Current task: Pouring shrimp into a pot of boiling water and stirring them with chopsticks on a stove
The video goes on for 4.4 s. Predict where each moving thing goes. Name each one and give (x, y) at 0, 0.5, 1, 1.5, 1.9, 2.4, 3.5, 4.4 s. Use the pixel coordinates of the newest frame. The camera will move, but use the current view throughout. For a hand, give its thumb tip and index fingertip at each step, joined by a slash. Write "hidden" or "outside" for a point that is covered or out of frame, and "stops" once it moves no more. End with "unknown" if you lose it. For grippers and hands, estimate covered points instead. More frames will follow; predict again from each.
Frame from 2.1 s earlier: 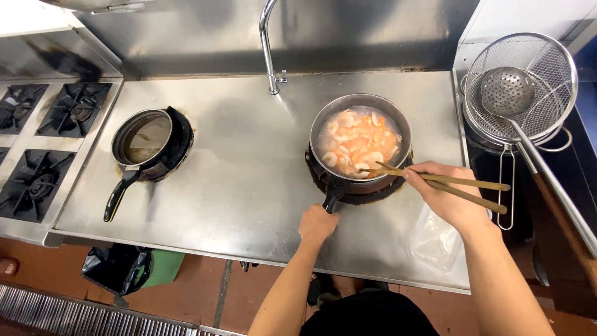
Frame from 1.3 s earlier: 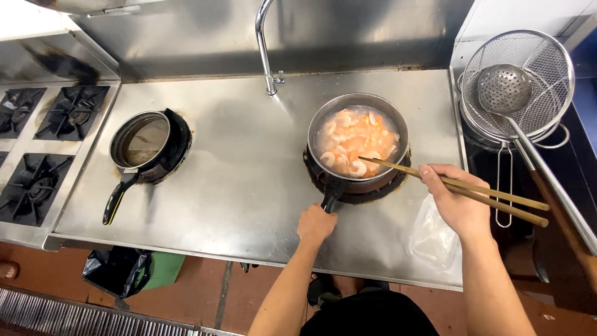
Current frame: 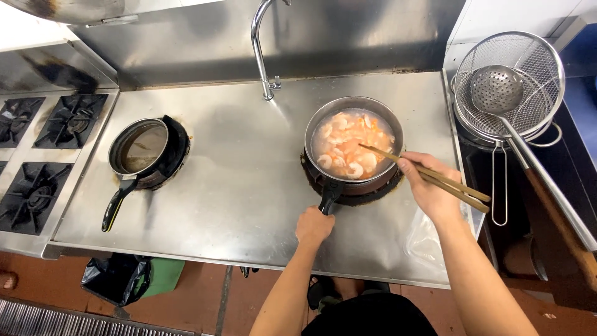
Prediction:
pair of long wooden chopsticks: (425, 175) (435, 176) (430, 168) (457, 170) (424, 174) (444, 180) (455, 179) (394, 174)
left hand: (327, 220)/(322, 221) (325, 221)/(323, 224) (325, 220)/(323, 222) (323, 222)/(322, 224) (326, 231)/(320, 236) (325, 233)/(320, 241) (331, 221)/(326, 227) (330, 224)/(327, 226)
right hand: (401, 161)/(402, 156) (407, 165)/(408, 163) (417, 155)/(417, 153) (428, 155)/(429, 157) (403, 161)/(402, 162) (406, 171)/(404, 173) (417, 168)/(416, 165) (376, 171)/(374, 167)

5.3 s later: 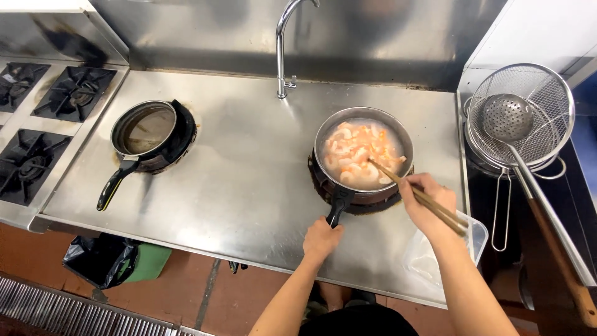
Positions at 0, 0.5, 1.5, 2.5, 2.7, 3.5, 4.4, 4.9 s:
pair of long wooden chopsticks: (418, 195) (449, 197) (435, 207) (454, 177) (447, 176) (451, 208) (413, 183) (426, 188)
right hand: (407, 182)/(406, 182) (426, 179)/(425, 180) (408, 193)/(406, 192) (428, 161)/(424, 163) (429, 164)/(431, 161) (421, 196)/(415, 190) (430, 177)/(432, 180) unknown

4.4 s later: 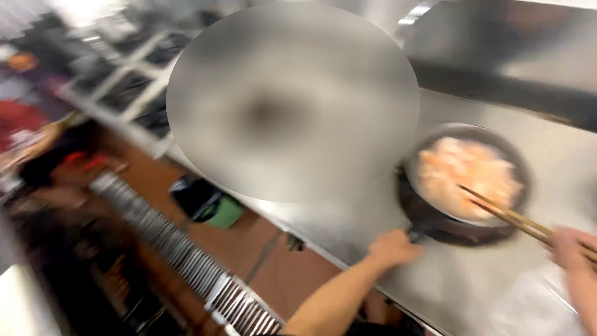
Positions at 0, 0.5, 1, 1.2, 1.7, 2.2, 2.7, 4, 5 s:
pair of long wooden chopsticks: (532, 229) (549, 240) (568, 253) (576, 259) (541, 282) (556, 275) outside hidden hidden

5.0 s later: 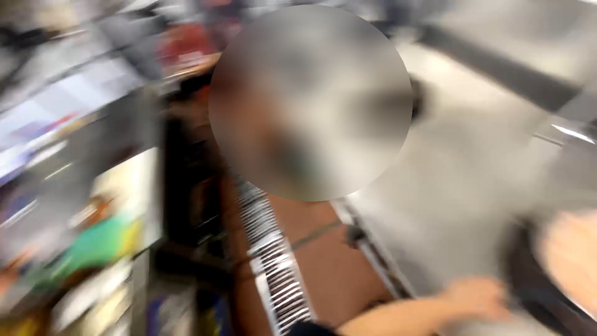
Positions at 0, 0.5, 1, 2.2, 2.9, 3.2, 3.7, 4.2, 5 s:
left hand: (500, 308)/(485, 295) (484, 317)/(479, 307) stops

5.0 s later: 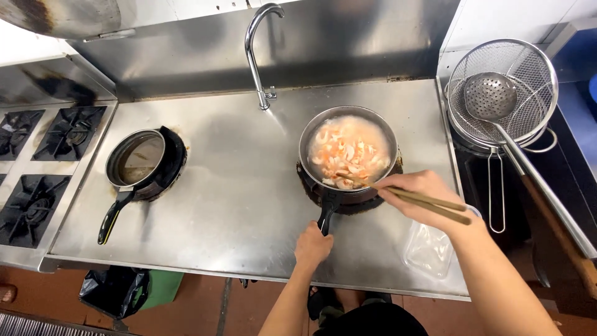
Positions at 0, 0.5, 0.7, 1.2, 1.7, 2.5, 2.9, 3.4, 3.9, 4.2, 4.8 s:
pair of long wooden chopsticks: (404, 194) (424, 169) (452, 169) (398, 189) (442, 157) (434, 173) (457, 174) (425, 191) (438, 187) (432, 183) (441, 183)
right hand: (386, 190)/(376, 186) (405, 163)/(402, 158) (420, 158)/(420, 155) (386, 180)/(384, 180) (407, 170)/(404, 169) (409, 164)/(409, 159) (432, 159)/(430, 159) (402, 178)/(400, 181) (402, 186)/(398, 186) (400, 183)/(396, 177) (416, 177)/(416, 174)

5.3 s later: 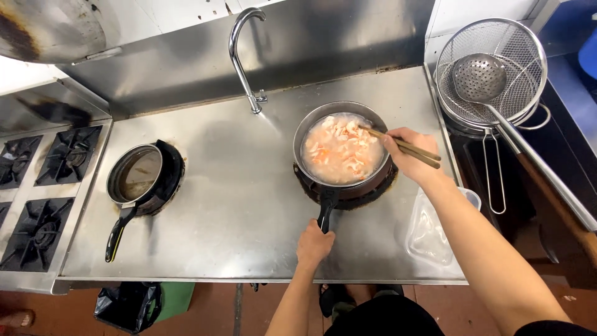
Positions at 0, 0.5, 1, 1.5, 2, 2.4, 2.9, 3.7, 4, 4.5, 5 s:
pair of long wooden chopsticks: (400, 145) (431, 156) (444, 162) (457, 171) (458, 173) (451, 173) (444, 177) (438, 180) (437, 179) (411, 187) (391, 181)
right hand: (390, 138)/(389, 136) (404, 149)/(405, 149) (409, 152)/(409, 157) (422, 156)/(421, 160) (424, 157)/(423, 157) (418, 161)/(418, 163) (411, 164)/(410, 168) (405, 167)/(404, 171) (404, 168)/(403, 172) (383, 177)/(381, 176) (378, 170)/(374, 168)

